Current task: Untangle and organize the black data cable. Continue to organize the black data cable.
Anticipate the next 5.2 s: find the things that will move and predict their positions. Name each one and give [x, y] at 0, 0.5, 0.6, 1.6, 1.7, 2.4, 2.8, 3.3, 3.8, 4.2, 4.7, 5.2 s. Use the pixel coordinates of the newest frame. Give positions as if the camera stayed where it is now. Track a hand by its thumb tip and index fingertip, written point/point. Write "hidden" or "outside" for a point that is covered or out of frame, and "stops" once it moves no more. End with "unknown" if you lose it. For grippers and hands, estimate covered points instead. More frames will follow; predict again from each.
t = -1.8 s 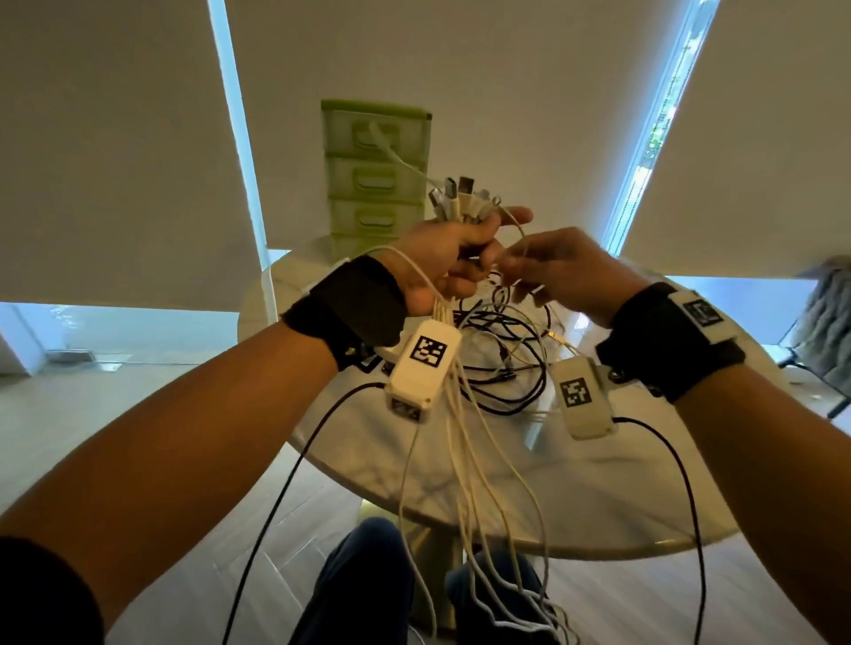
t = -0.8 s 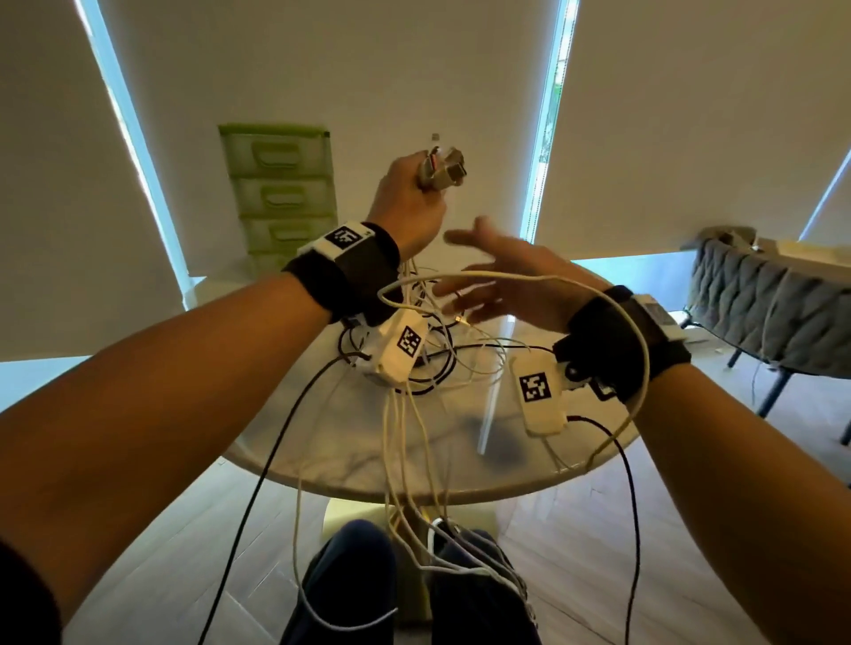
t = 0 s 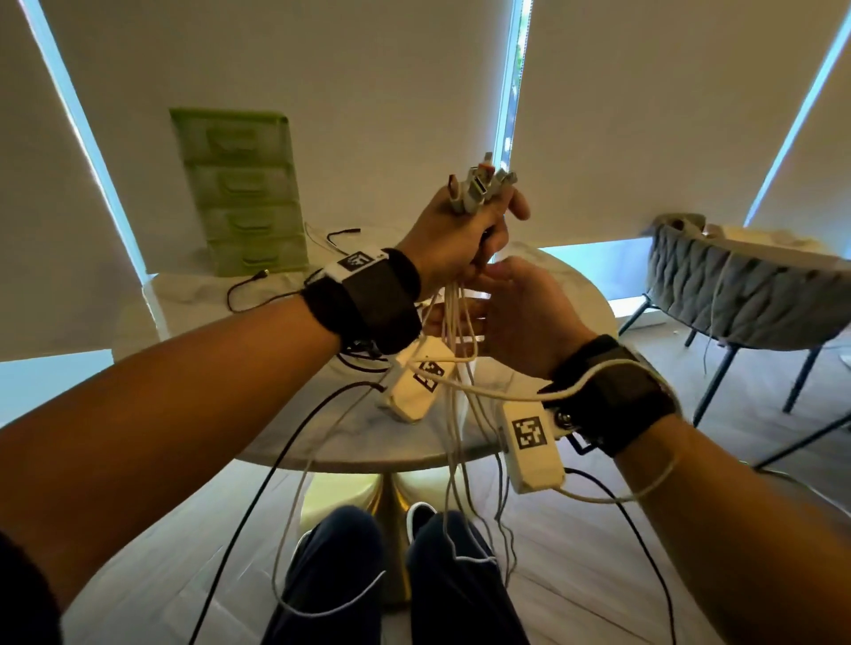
bundle of white cables: [455, 313] [489, 334] [509, 332] [607, 402] [613, 395] [648, 506] [571, 426] [621, 477] [647, 456] [624, 429] [587, 405] [553, 410]
left hand: [503, 184]/[521, 217] [508, 186]/[533, 211] [526, 171]/[554, 198] [660, 307]/[650, 353] [652, 293]/[642, 339] [666, 534]/[663, 519] [629, 553]/[644, 538] [612, 449]/[635, 445] [650, 448]/[643, 449] [665, 363]/[658, 380] [638, 317]/[637, 360] [562, 323]/[573, 337]
right hand: [468, 278]/[439, 281] [464, 400]/[468, 411] [493, 395]/[497, 413] [602, 421]/[601, 439] [610, 414]/[609, 420] [603, 452]/[600, 456] [596, 449]/[599, 455] [621, 456]/[625, 472] [629, 472]/[630, 485] [647, 443]/[637, 439] [636, 444]/[616, 436] [543, 274]/[522, 291]

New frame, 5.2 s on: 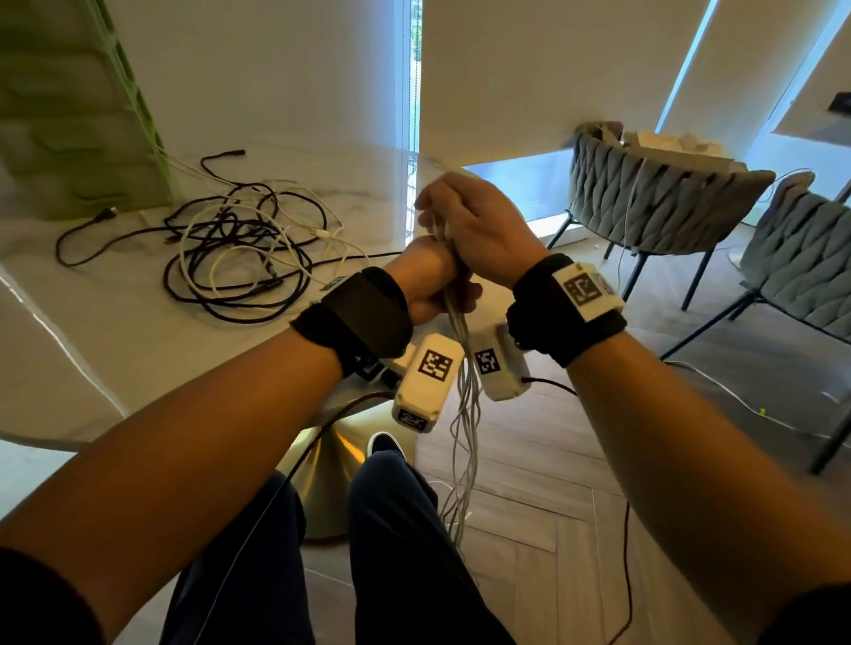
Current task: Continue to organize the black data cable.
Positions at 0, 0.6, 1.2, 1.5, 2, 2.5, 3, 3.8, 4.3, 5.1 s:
bundle of white cables: [460, 339] [365, 299] [234, 283] [263, 297] [270, 319] [260, 312] [243, 247] [211, 310] [176, 323] [91, 294]
long white cable: [259, 246] [259, 246] [259, 246] [259, 246] [328, 262] [256, 178] [267, 206] [293, 260] [331, 207] [163, 121]
left hand: [465, 242]/[477, 257] [332, 178]/[353, 200] [181, 158]/[164, 200] [149, 129]/[126, 181] [145, 144]/[170, 162] [191, 148]/[201, 159] [215, 167]/[219, 139] [114, 104]/[125, 44] [197, 194]/[225, 186] [8, 67]/[62, 72]
right hand: [437, 185]/[416, 209] [314, 224]/[320, 197] [228, 306]/[240, 325] [218, 250]/[238, 291] [347, 261]/[338, 264] [217, 173]/[212, 164] [227, 180]/[235, 183] [248, 267]/[259, 293] [263, 157]/[231, 158] [255, 174]/[268, 163]

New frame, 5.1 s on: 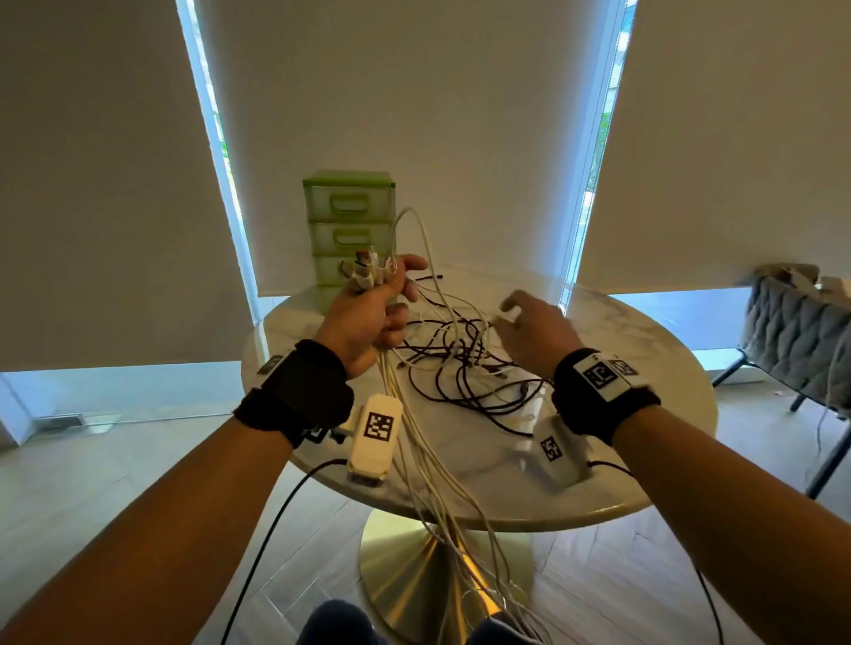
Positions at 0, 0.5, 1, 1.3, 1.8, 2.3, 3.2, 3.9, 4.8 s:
bundle of white cables: [396, 392] [411, 401] [365, 358] [374, 350] [410, 383] [364, 348] [423, 365] [407, 349] [397, 336]
long white cable: [432, 273] [483, 307] [325, 287] [313, 282] [506, 238] [495, 263] [619, 274] [523, 254] [462, 245]
left hand: [400, 263]/[424, 266] [459, 321]/[463, 333] [373, 252]/[386, 258] [388, 238]/[402, 247] [461, 301]/[465, 305] [373, 244]/[380, 249] [469, 291]/[474, 294] [426, 258]/[435, 265] [429, 254]/[438, 250]
right hand: [492, 318]/[498, 309] [458, 282]/[435, 287] [551, 338]/[552, 344] [487, 317]/[496, 270] [457, 274]/[449, 280] [510, 291]/[513, 307] [455, 228]/[459, 257] [498, 298]/[502, 320] [467, 253]/[459, 271]

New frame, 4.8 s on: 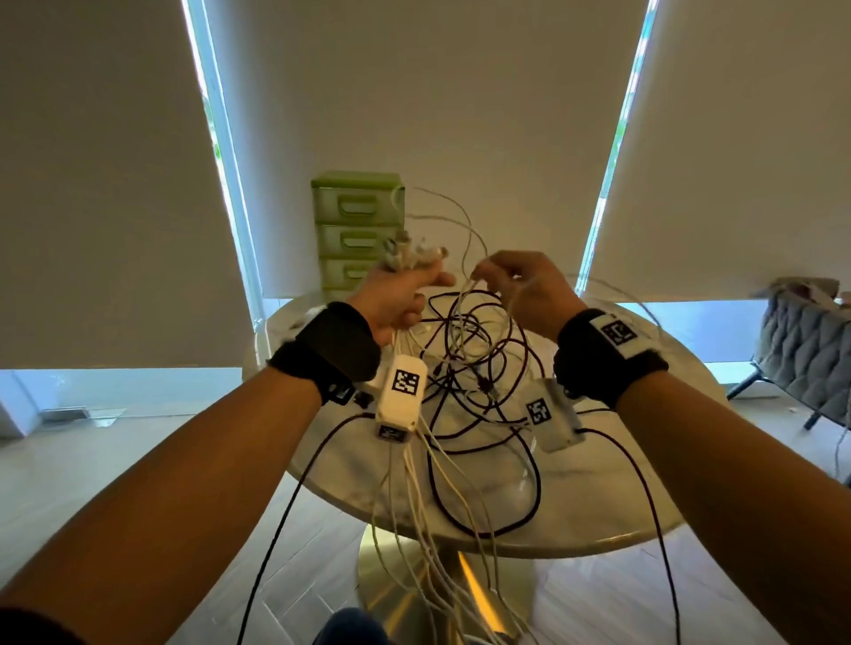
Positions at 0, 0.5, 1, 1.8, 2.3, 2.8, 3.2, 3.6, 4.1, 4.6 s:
bundle of white cables: [402, 346] [423, 372] [385, 319] [376, 379] [398, 395] [392, 353] [383, 340] [325, 301] [339, 306] [379, 353]
long white cable: [472, 253] [462, 258] [525, 257] [434, 269] [429, 287] [466, 226] [411, 226] [304, 214] [332, 222] [453, 235]
left hand: [437, 262]/[448, 257] [476, 275]/[477, 270] [393, 216]/[397, 231] [339, 172]/[350, 190] [383, 190]/[393, 206] [438, 287]/[453, 287] [418, 252]/[423, 264] [337, 193]/[340, 212] [359, 203]/[365, 222] [448, 280]/[444, 293]
right hand: [478, 262]/[469, 280] [468, 240]/[467, 270] [482, 300]/[499, 313] [525, 337]/[521, 333] [463, 316]/[477, 291] [487, 177]/[466, 204] [469, 332]/[472, 271] [504, 353]/[526, 314] [454, 285]/[475, 311] [464, 212]/[456, 248]

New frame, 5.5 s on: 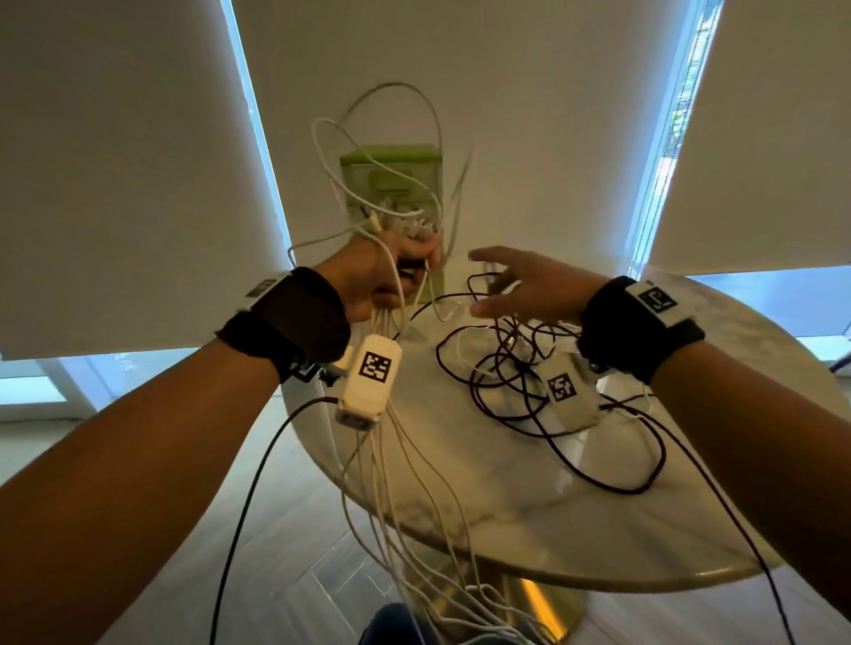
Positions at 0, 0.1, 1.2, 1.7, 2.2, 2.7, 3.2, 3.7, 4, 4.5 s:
bundle of white cables: [386, 326] [396, 340] [469, 577] [623, 572] outside outside outside [841, 557] [848, 622] [773, 621]
long white cable: [386, 186] [438, 204] outside outside outside outside outside outside outside outside
left hand: [433, 246]/[431, 263] [461, 268]/[462, 286] [591, 463]/[577, 478] [751, 488]/[745, 513] outside outside outside outside outside [805, 485]/[825, 517]
right hand: [471, 305]/[470, 256] [461, 301]/[452, 252] [708, 644]/outside [765, 517]/[743, 499] outside outside/[747, 571] [741, 636]/outside [817, 627]/[805, 599] outside/[817, 569] [780, 424]/[731, 433]

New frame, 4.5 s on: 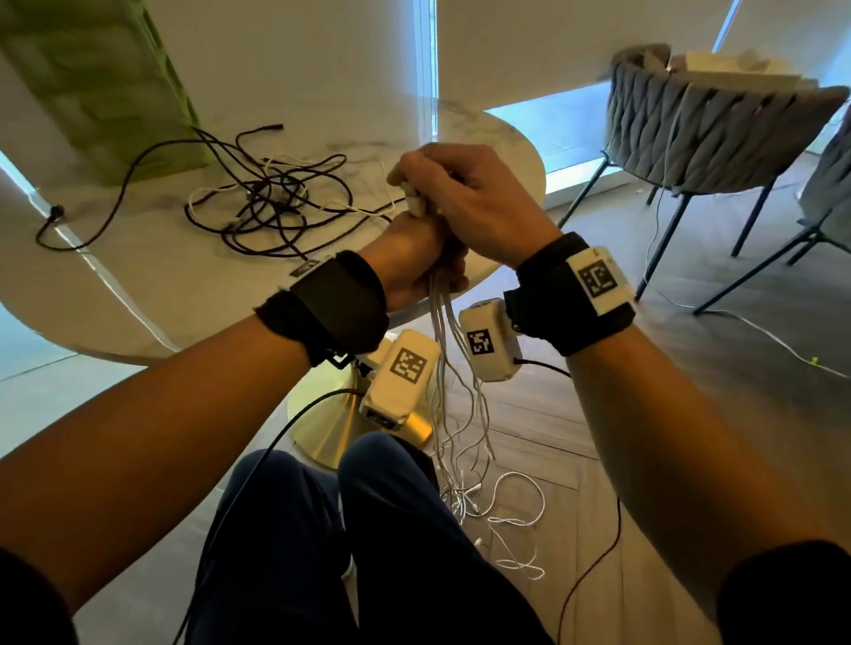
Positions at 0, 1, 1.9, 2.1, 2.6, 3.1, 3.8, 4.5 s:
bundle of white cables: [443, 313] [228, 143] [263, 240] [270, 248] [261, 254] [258, 231] [244, 222] [227, 228]
thin white cable: [286, 202] [286, 202] [286, 202] [286, 202] [259, 156] [141, 52] [191, 131] [172, 92]
left hand: [459, 214]/[469, 231] [195, 46]/[195, 84] [186, 114]/[196, 137] [196, 124]/[202, 146] [193, 128]/[204, 149] [181, 106]/[213, 115] [140, 99]/[145, 103] [173, 73]/[204, 118]
right hand: [407, 155]/[388, 178] [225, 148]/[225, 181] [246, 94]/[252, 109] [222, 49]/[217, 66] [271, 161]/[272, 161] [196, 66]/[200, 70] [225, 144]/[229, 161] [173, 76]/[158, 90]

